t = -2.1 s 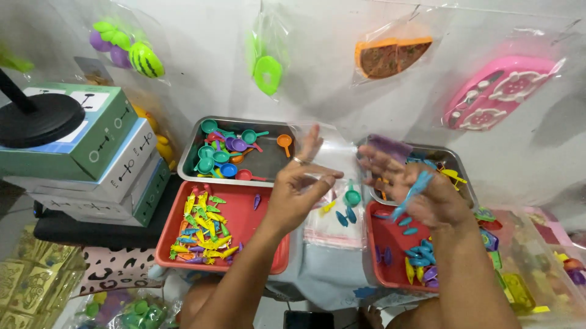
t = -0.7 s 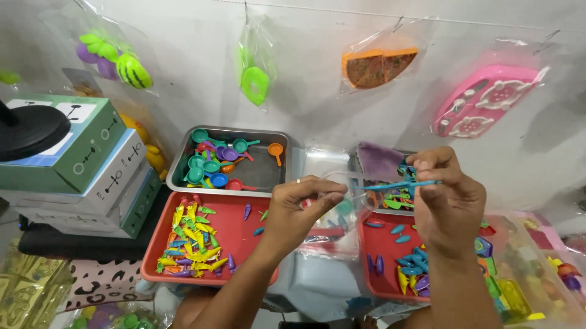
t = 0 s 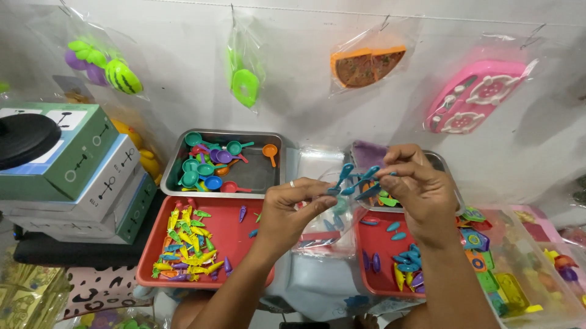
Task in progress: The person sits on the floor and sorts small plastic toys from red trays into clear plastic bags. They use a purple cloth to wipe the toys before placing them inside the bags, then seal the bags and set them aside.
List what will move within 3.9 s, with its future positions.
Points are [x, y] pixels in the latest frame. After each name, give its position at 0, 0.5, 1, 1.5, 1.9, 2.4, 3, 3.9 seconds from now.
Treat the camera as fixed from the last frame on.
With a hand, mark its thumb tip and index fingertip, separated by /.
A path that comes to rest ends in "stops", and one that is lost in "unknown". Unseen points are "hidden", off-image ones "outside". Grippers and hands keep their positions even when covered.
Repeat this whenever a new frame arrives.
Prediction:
clear plastic bag: [333, 207] [325, 207] [321, 211] [324, 213] [323, 212] [329, 198] [350, 179] [345, 195]
blue toy utensil set: [357, 183] [338, 185] [335, 188] [337, 198] [333, 199] [337, 191] [347, 184] [346, 209]
red toy stove with blue burners: [318, 239] [316, 239] [315, 243] [316, 246] [316, 245] [318, 236] [329, 236] [331, 241]
left hand: [335, 203]/[335, 191] [329, 191]/[330, 181] [323, 192]/[325, 181] [329, 192]/[331, 185] [326, 191]/[330, 184] [340, 229]/[337, 185] [341, 219]/[344, 214] [335, 205]/[342, 202]
right hand: [382, 177]/[378, 175] [351, 201]/[366, 145] [342, 197]/[342, 186] [339, 190]/[338, 183] [334, 204]/[336, 179] [354, 185]/[354, 174] [359, 186]/[357, 164] [340, 197]/[342, 177]

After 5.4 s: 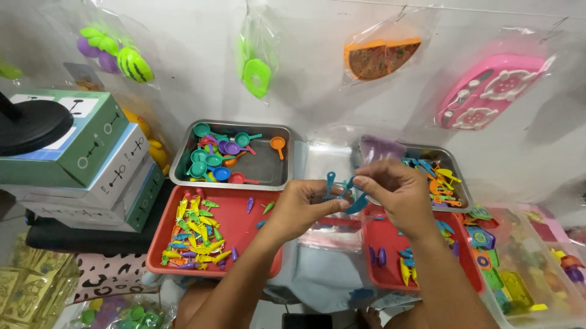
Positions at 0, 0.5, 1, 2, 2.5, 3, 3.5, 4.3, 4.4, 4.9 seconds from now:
clear plastic bag: [353, 178] [346, 179] [354, 162] [380, 164] [372, 162] [370, 161] [357, 147] [336, 144] [333, 145] [341, 144]
blue toy utensil set: [344, 192] [336, 182] [343, 186] [360, 186] [358, 184] [355, 198] [348, 179] [333, 161] [336, 165] [339, 168]
red toy stove with blue burners: [335, 224] [335, 211] [340, 212] [341, 235] [341, 225] [340, 226] [337, 210] [324, 199] [325, 200] [329, 204]
left hand: [346, 208]/[344, 195] [340, 197]/[337, 184] [340, 208]/[339, 189] [346, 217]/[353, 211] [347, 226]/[352, 203] [345, 226]/[349, 205] [341, 214]/[339, 195] [335, 202]/[330, 179] [343, 207]/[336, 184] [337, 213]/[330, 184]
right hand: [356, 182]/[357, 173] [351, 192]/[356, 183] [351, 187]/[353, 173] [373, 169]/[373, 156] [363, 177]/[364, 168] [358, 181]/[362, 158] [353, 201]/[358, 180] [343, 182]/[350, 176] [345, 178]/[347, 179] [352, 178]/[354, 179]

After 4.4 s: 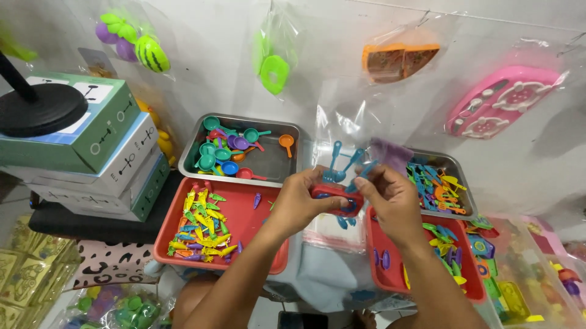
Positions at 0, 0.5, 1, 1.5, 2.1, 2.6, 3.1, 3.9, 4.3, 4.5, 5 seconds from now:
clear plastic bag: [346, 146] [355, 146] [352, 158] [364, 164] [369, 165] [377, 170] [381, 170] [374, 169] [369, 174] [364, 182] [375, 184]
blue toy utensil set: [348, 166] [351, 170] [354, 174] [358, 186] [363, 188] [370, 182] [375, 182] [363, 178] [363, 183] [361, 187] [363, 194]
red toy stove with blue burners: [335, 200] [340, 205] [339, 209] [345, 219] [345, 222] [349, 212] [348, 210] [347, 206] [348, 212] [347, 215] [346, 217]
left hand: [354, 208]/[346, 186] [347, 214]/[341, 185] [348, 215]/[343, 185] [352, 226]/[349, 199] [349, 227]/[346, 209] [346, 196]/[354, 190] [359, 209]/[357, 185] [349, 203]/[345, 178] [348, 207]/[346, 178] [349, 209]/[347, 180] [348, 213]/[347, 185]
right hand: [356, 180]/[359, 181] [364, 180]/[365, 182] [360, 185]/[361, 188] [366, 179]/[371, 167] [347, 201]/[351, 174] [363, 174]/[368, 172] [366, 179]/[370, 175] [378, 175]/[383, 168] [373, 178]/[379, 172] [365, 182]/[371, 175] [377, 181]/[375, 159]

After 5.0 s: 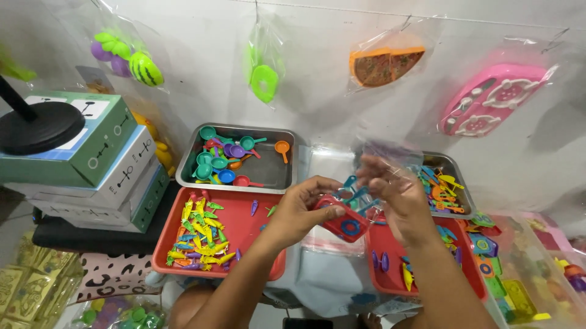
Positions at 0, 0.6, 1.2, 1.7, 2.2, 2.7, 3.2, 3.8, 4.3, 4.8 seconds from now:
left hand: [343, 214]/[341, 186] [340, 216]/[340, 191] [342, 221]/[343, 193] [340, 219]/[341, 191] [341, 236]/[343, 194] [342, 230]/[344, 189] [345, 236]/[346, 189] [343, 234]/[347, 195] stops
right hand: [370, 181]/[368, 160] [356, 183]/[356, 178] [364, 180]/[361, 180] [366, 180]/[363, 183] [363, 179]/[358, 178] [365, 179]/[360, 171] [359, 185]/[350, 179] [361, 186]/[362, 172] [363, 182]/[360, 176] [356, 185]/[357, 179]

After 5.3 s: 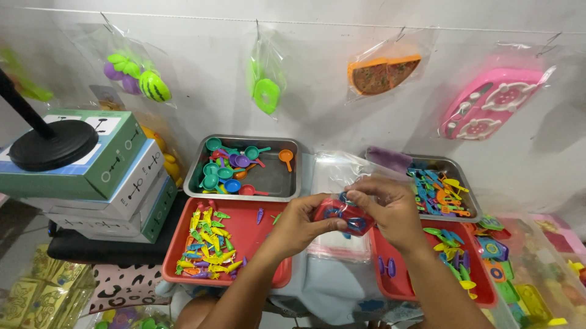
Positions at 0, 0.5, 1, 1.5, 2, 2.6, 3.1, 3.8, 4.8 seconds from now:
clear plastic bag: [355, 190] [351, 184] [346, 186] [345, 200] [318, 190] [312, 185] [332, 193] [337, 203] [342, 202]
blue toy utensil set: [347, 199] [338, 188] [340, 195] [343, 218] [322, 209] [317, 209] hidden hidden hidden
red toy stove with blue burners: [343, 218] [335, 208] [334, 212] [342, 229] [321, 223] [316, 220] [319, 229] [327, 231] [327, 231]
yellow toy pot: hidden hidden hidden [333, 211] [333, 211] [345, 200] [375, 206] [386, 173] [381, 173]
left hand: [344, 229]/[345, 204] [337, 216]/[336, 192] [338, 219]/[336, 194] [343, 222]/[342, 186] [312, 178]/[318, 170] [306, 176]/[310, 158] [332, 189]/[335, 163] [345, 193]/[346, 183] [346, 196]/[345, 183]
right hand: [347, 196]/[348, 192] [355, 195]/[355, 193] [373, 183]/[363, 175] [361, 189]/[354, 179] [354, 193]/[352, 186] [350, 202]/[350, 194] [380, 199]/[379, 194] [400, 186]/[414, 177] [393, 184]/[404, 177]

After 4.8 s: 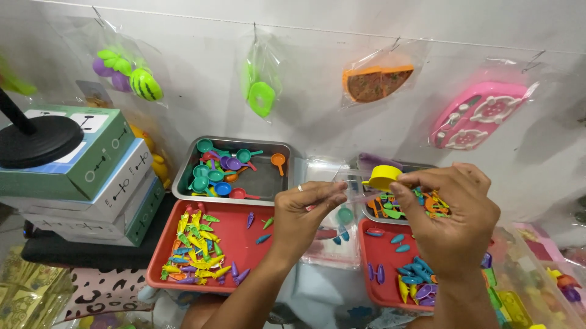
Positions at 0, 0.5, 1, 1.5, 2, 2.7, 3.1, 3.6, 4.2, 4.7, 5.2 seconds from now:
clear plastic bag: [341, 206] [338, 204] [342, 204] [339, 208] [332, 203] [325, 210] [325, 211] [325, 206] [361, 182] [377, 186] [359, 201]
red toy stove with blue burners: [324, 235] [324, 234] [325, 234] [327, 232] [323, 234] [322, 241] [323, 238] [314, 240] [337, 233] [350, 236] [345, 237]
yellow toy pot: [385, 177] [375, 188] [385, 178] [358, 187] [330, 189] [335, 184] [336, 193] [329, 192] [357, 173] [361, 191] [355, 204]
left hand: [344, 200]/[343, 186] [344, 198]/[342, 183] [343, 198]/[340, 183] [346, 203]/[344, 186] [337, 201]/[338, 181] [339, 203]/[330, 166] [327, 192]/[326, 169] [314, 181]/[322, 175] [344, 221]/[347, 213] [353, 239]/[357, 220] [347, 226]/[348, 215]
right hand: [393, 189]/[404, 182] [385, 196]/[393, 190] [395, 186]/[402, 185] [368, 194]/[374, 190] [348, 203]/[397, 140] [335, 209]/[337, 198] [337, 210]/[341, 205] [329, 214]/[330, 202] [361, 194]/[364, 178] [383, 181]/[387, 175] [357, 196]/[360, 178]

